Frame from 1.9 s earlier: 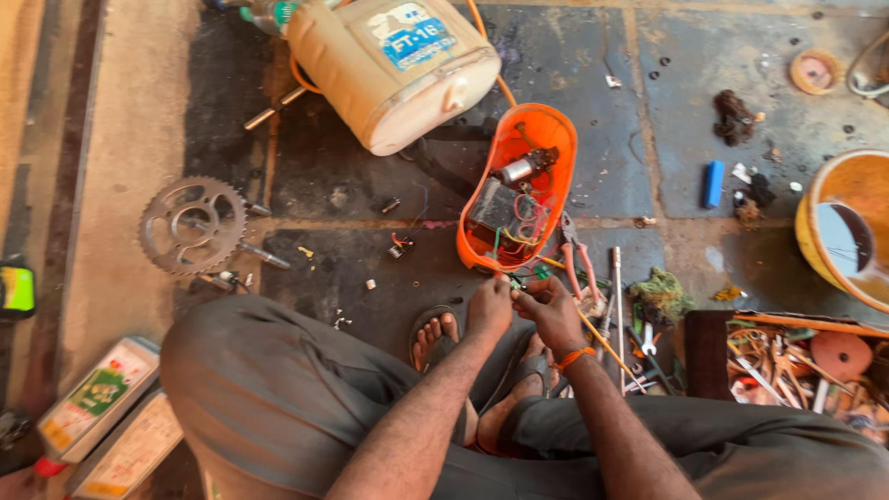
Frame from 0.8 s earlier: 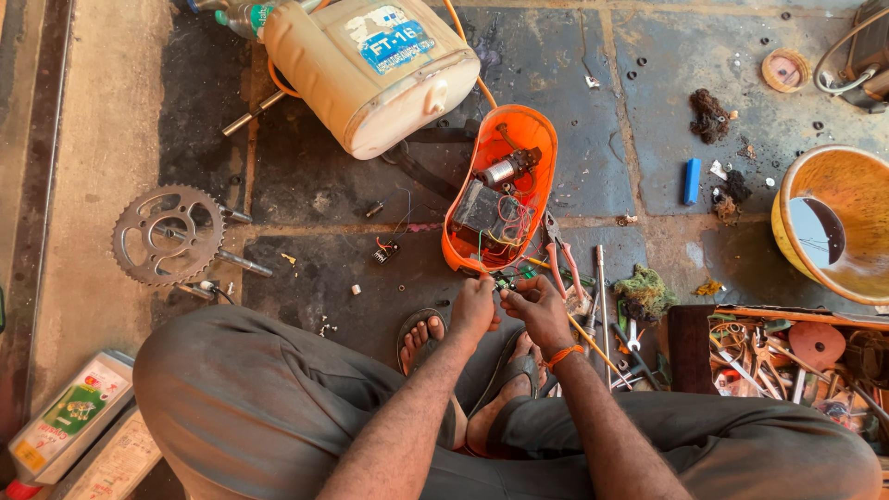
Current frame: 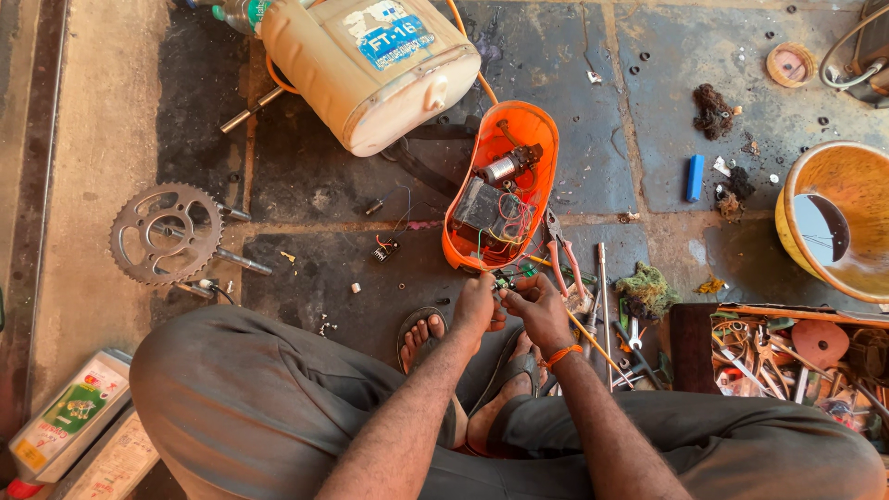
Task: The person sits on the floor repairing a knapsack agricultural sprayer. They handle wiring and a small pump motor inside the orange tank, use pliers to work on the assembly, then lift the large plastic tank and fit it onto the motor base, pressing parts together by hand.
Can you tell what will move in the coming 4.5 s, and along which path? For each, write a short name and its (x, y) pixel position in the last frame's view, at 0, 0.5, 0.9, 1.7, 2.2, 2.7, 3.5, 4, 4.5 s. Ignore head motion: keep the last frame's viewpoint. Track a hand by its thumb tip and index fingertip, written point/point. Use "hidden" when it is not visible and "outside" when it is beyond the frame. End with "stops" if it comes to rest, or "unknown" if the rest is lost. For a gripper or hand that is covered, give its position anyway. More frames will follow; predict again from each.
small green circuit board with wires: (501, 281) (503, 283) (506, 281) (505, 282) (509, 283) (547, 280) (541, 284) (528, 292) (521, 296)
left hand: (486, 278)/(495, 295) (493, 276)/(503, 298) (502, 276)/(500, 287) (495, 283)/(502, 294) (492, 278)/(512, 299) (535, 277)/(542, 292) (530, 276)/(542, 298) (410, 290)/(410, 296) (407, 296)/(399, 291)
right hand: (507, 291)/(517, 288) (510, 292)/(519, 287) (512, 290)/(523, 285) (509, 290)/(519, 286) (518, 292)/(526, 286) (551, 285)/(560, 283) (550, 289)/(561, 284) (535, 296)/(545, 295) (531, 305)/(541, 304)

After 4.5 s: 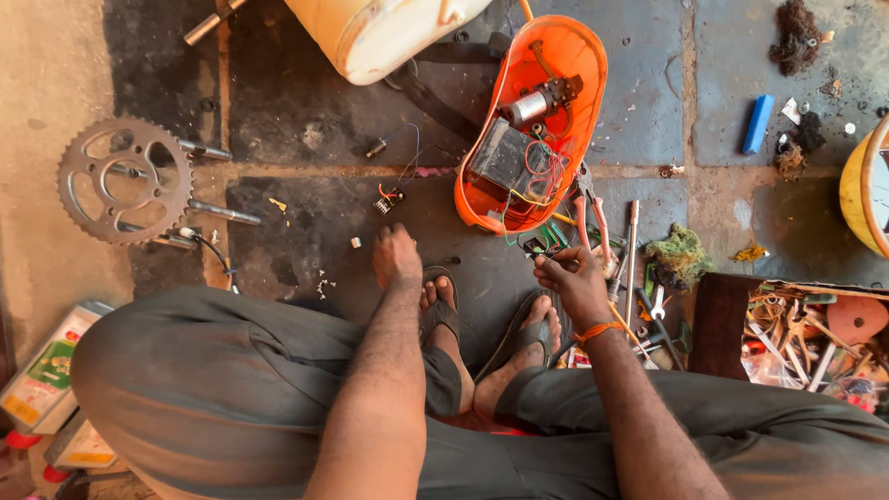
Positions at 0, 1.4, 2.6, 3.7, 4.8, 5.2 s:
small green circuit board with wires: (535, 249) (525, 233) (537, 226) (518, 246) (487, 184) (480, 177)
left hand: (411, 240)/(403, 234) (506, 235)/(508, 234) (522, 231)/(522, 227) (379, 192)/(370, 202) (481, 193)/(484, 172) (486, 177)/(484, 164)
right hand: (545, 259)/(556, 257) (523, 250)/(541, 241) (532, 246)/(550, 237) (531, 253)/(529, 248) (500, 219)/(484, 190) (573, 191)/(557, 164)

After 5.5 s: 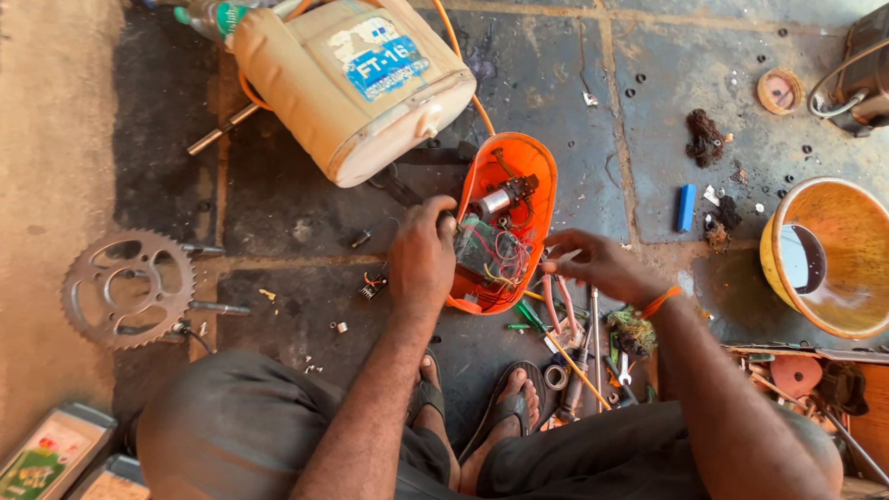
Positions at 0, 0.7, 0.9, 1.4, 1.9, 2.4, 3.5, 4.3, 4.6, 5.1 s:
orange sprayer base with battery and pump: (501, 222) (511, 226) (513, 231) (515, 233) (515, 227) (518, 229) (518, 229) (522, 229) (516, 233) (499, 243)
small green circuit board with wires: (460, 264) (471, 273) (481, 290) (483, 295) hidden hidden hidden hidden hidden hidden
left hand: (450, 220)/(447, 203) (470, 271)/(464, 258) (476, 292)/(469, 283) (474, 290)/(468, 286) (459, 251)/(443, 255) (484, 308)/(485, 294) (433, 282)/(431, 295) (459, 305)/(452, 292) (452, 307)/(445, 304) (452, 314)/(440, 314)
right hand: (549, 267)/(546, 247) (481, 280)/(478, 258) (488, 296)/(488, 280) (483, 306)/(482, 279) (481, 313)/(473, 292) (490, 298)/(492, 284) (484, 316)/(478, 298) (482, 322)/(476, 302) (474, 312)/(466, 294) (528, 297)/(529, 290)

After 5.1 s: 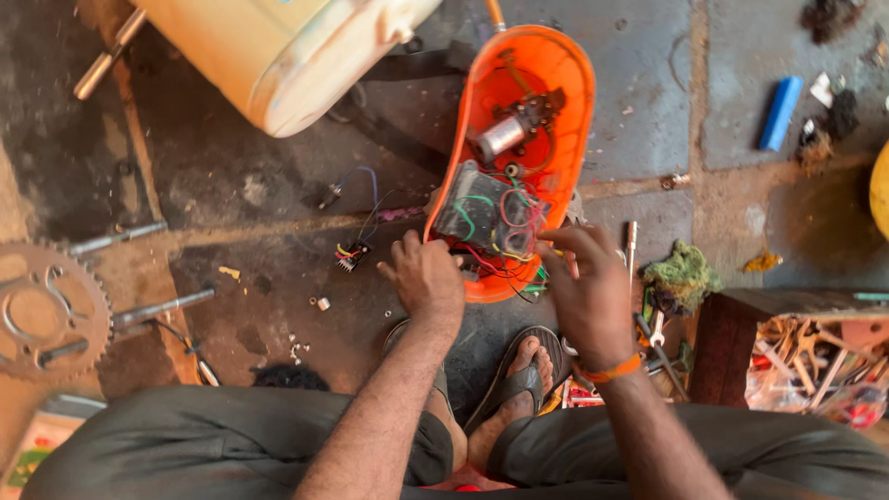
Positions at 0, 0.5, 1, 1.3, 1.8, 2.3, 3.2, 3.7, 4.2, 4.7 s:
orange sprayer base with battery and pump: (514, 164) (487, 157) (516, 144) (528, 139) (547, 115) (552, 103) (576, 72) (575, 78) (582, 71) (591, 60)
left hand: (457, 258)/(444, 257) (437, 253)/(423, 246) (439, 226)/(441, 227) (456, 219)/(454, 217) (495, 204)/(500, 203) (454, 213)/(471, 220) (484, 231)/(502, 230) (491, 229)/(507, 229) (500, 225)/(514, 225) (507, 217)/(519, 218)
right hand: (545, 256)/(547, 244) (498, 299)/(507, 271) (480, 265)/(468, 241) (488, 255)/(479, 219) (520, 223)/(510, 193) (521, 180)/(516, 164) (548, 162)/(551, 147) (546, 168)/(543, 156) (552, 173)/(553, 162) (569, 168)/(559, 154)

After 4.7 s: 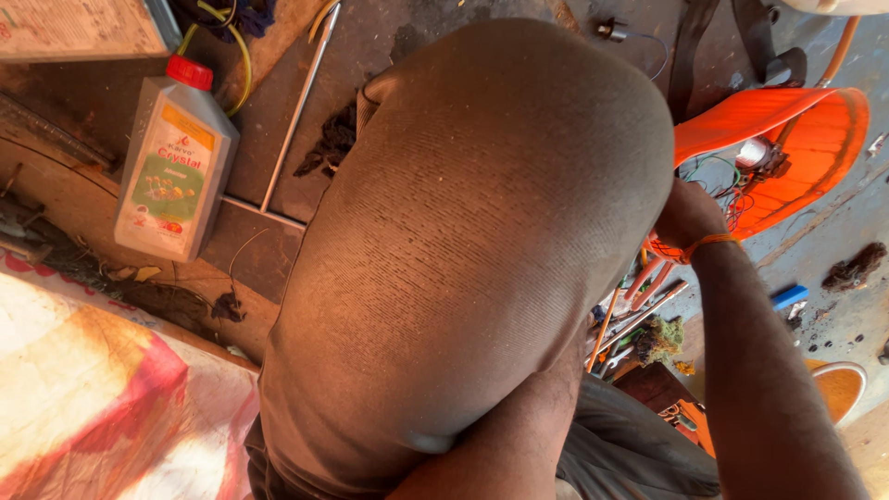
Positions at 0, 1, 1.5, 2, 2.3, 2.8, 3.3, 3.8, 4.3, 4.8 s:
orange sprayer base with battery and pump: (757, 164) (758, 164) (723, 167) (690, 162) (682, 158) (691, 149) (695, 149) (697, 149) (703, 150) (712, 149)
left hand: (578, 194)/(578, 203) (592, 203)/(591, 207) (598, 201)/(595, 204) (561, 195)/(570, 202) (559, 199)/(562, 205) (475, 139)/(474, 137) (460, 178)/(473, 146) (442, 79)/(447, 66) (439, 63)/(442, 50) (571, 179)/(572, 174)
right hand: (651, 209)/(651, 193) (645, 212)/(641, 210) (645, 218)/(626, 202) (569, 229)/(596, 190) (564, 228)/(587, 185) (566, 216)/(582, 177) (568, 218)/(585, 174) (570, 219)/(589, 173) (583, 220)/(598, 178) (592, 220)/(606, 176)

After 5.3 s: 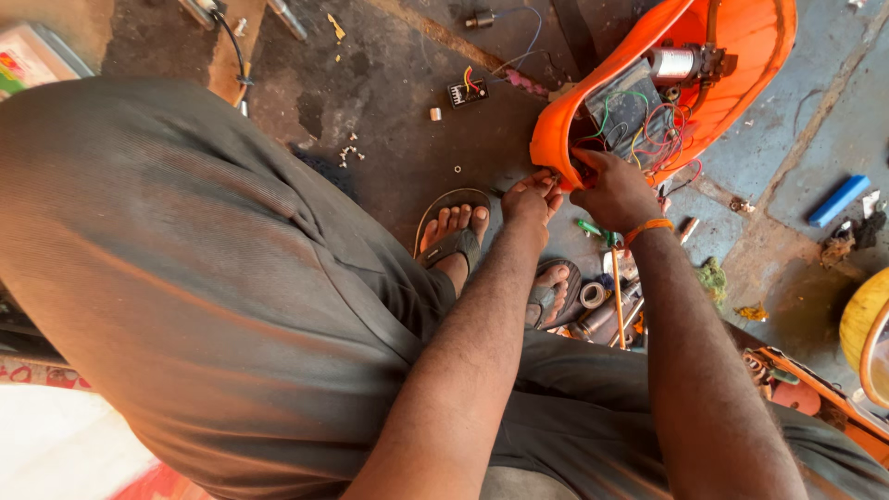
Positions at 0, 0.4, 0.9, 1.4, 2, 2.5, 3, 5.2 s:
left hand: (550, 173)/(551, 166) (550, 171)/(552, 164) (551, 170)/(555, 169) (506, 176)/(506, 175) (453, 170)/(453, 162) (537, 170)/(536, 170) (534, 164)/(536, 164) unknown
right hand: (574, 199)/(576, 149) (573, 198)/(575, 149) (574, 196)/(574, 149) (572, 193)/(574, 147) (567, 197)/(570, 150) (568, 195)/(571, 148) (552, 191)/(556, 155) unknown

